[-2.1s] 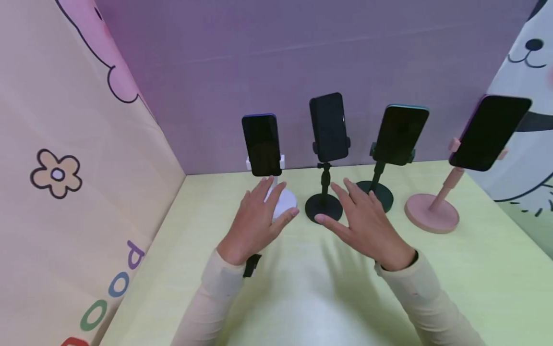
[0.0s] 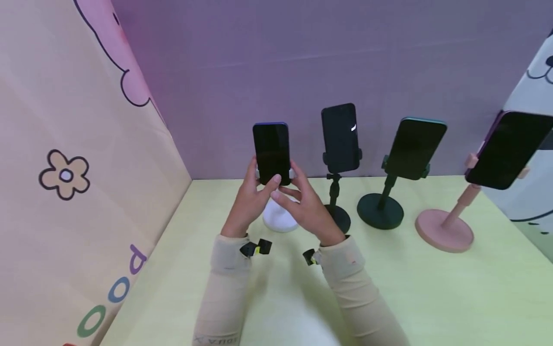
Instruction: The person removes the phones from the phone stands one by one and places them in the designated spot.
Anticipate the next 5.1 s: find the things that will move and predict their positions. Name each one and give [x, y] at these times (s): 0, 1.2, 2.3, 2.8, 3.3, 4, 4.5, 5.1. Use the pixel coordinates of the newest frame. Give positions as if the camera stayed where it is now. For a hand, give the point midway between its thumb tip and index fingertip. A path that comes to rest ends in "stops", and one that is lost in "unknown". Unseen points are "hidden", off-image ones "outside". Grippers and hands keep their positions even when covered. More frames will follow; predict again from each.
blue-edged smartphone: [272, 154] [276, 159] [280, 166] [283, 169] [287, 172] [296, 184] [308, 190] [315, 194]
white phone stand: [279, 200] [281, 202] [281, 207] [284, 212] [288, 216] [297, 228] [306, 235] [314, 239]
left hand: [272, 164] [265, 169] [275, 180] [279, 184] [282, 187] [293, 196] [305, 203] [312, 207]
right hand: [284, 175] [294, 173] [296, 179] [301, 182] [304, 185] [314, 200] [326, 207] [334, 212]

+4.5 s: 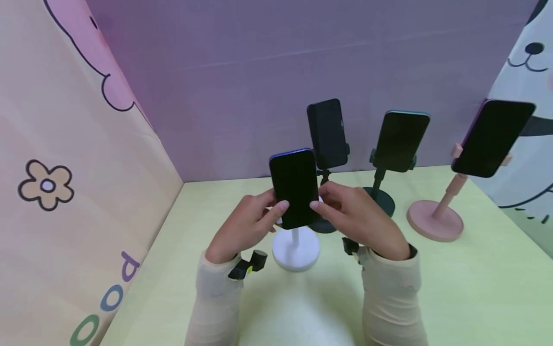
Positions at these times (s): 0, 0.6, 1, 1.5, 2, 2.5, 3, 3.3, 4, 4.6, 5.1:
blue-edged smartphone: [296, 188] [303, 192] [304, 192] [298, 190] [298, 191] [298, 191] [301, 190] [302, 192] [304, 198] [301, 199] [296, 205]
white phone stand: [296, 234] [304, 237] [304, 237] [302, 239] [301, 241] [300, 241] [299, 239] [296, 241] [294, 249] [295, 250] [297, 255]
left hand: [293, 202] [300, 205] [299, 206] [292, 208] [287, 222] [286, 219] [283, 219] stops
right hand: [314, 205] [322, 209] [315, 173] [290, 175] [290, 176] [292, 174] [292, 172] [292, 175] [293, 179] [291, 184] [284, 190]

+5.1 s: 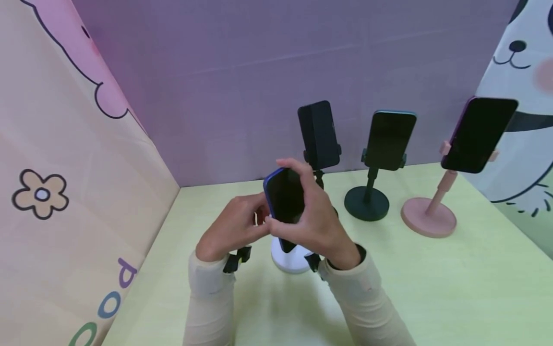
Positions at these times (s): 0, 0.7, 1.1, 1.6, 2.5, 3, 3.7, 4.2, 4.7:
blue-edged smartphone: [287, 205] [329, 193] [362, 186] [379, 205] [407, 257] stops
white phone stand: [291, 255] [292, 230] [293, 230] [293, 230] [293, 229] stops
right hand: [275, 191] [319, 178] [352, 167] [368, 185] [391, 236] [396, 239] [395, 245] [393, 251] [394, 250]

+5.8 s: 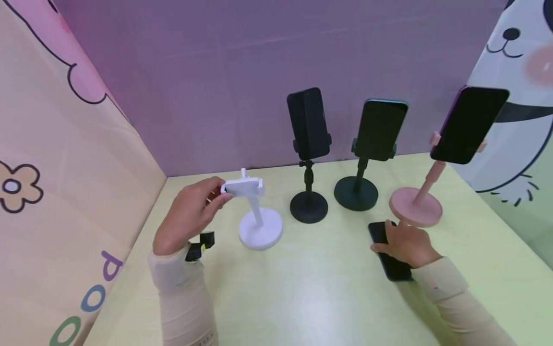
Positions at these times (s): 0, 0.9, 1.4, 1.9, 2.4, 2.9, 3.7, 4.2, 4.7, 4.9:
white phone stand: [255, 207] [235, 189] [234, 185] stops
left hand: [233, 196] [214, 172] [212, 166] [213, 165] [217, 161] [228, 161] [276, 161] [292, 148] stops
right hand: [383, 239] [383, 238] [383, 237] [383, 237] [375, 225] [349, 192] [332, 164] [326, 149] stops

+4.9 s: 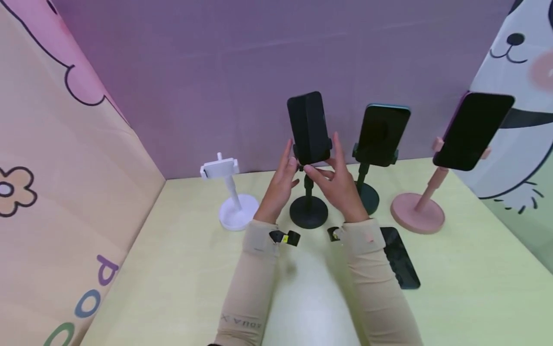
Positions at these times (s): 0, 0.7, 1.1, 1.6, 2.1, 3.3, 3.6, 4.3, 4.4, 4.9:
black smartphone: [308, 128] [309, 130] [303, 133] [296, 137] [291, 144] [293, 172] [294, 178] [298, 183] stops
black phone stand: [308, 186] [307, 187] [303, 191] [296, 194] [293, 202] [294, 232] [297, 237] [298, 243] stops
left hand: [294, 148] [296, 149] [293, 150] [288, 154] [283, 163] [290, 190] [294, 199] [299, 206] [299, 206] [294, 216]
right hand: [323, 152] [320, 153] [316, 155] [314, 155] [310, 162] [314, 196] [317, 202] [316, 191] [315, 180] [289, 170]

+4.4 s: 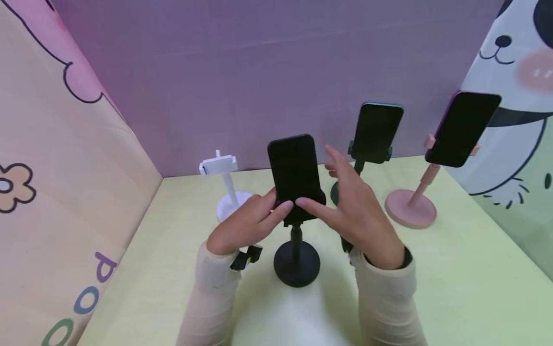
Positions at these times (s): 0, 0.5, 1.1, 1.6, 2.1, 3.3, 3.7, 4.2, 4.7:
left hand: [297, 201] [292, 211] [283, 206] [280, 207] stops
right hand: [313, 175] [288, 165] [287, 164] [289, 163] [291, 162] [295, 165] [296, 165] stops

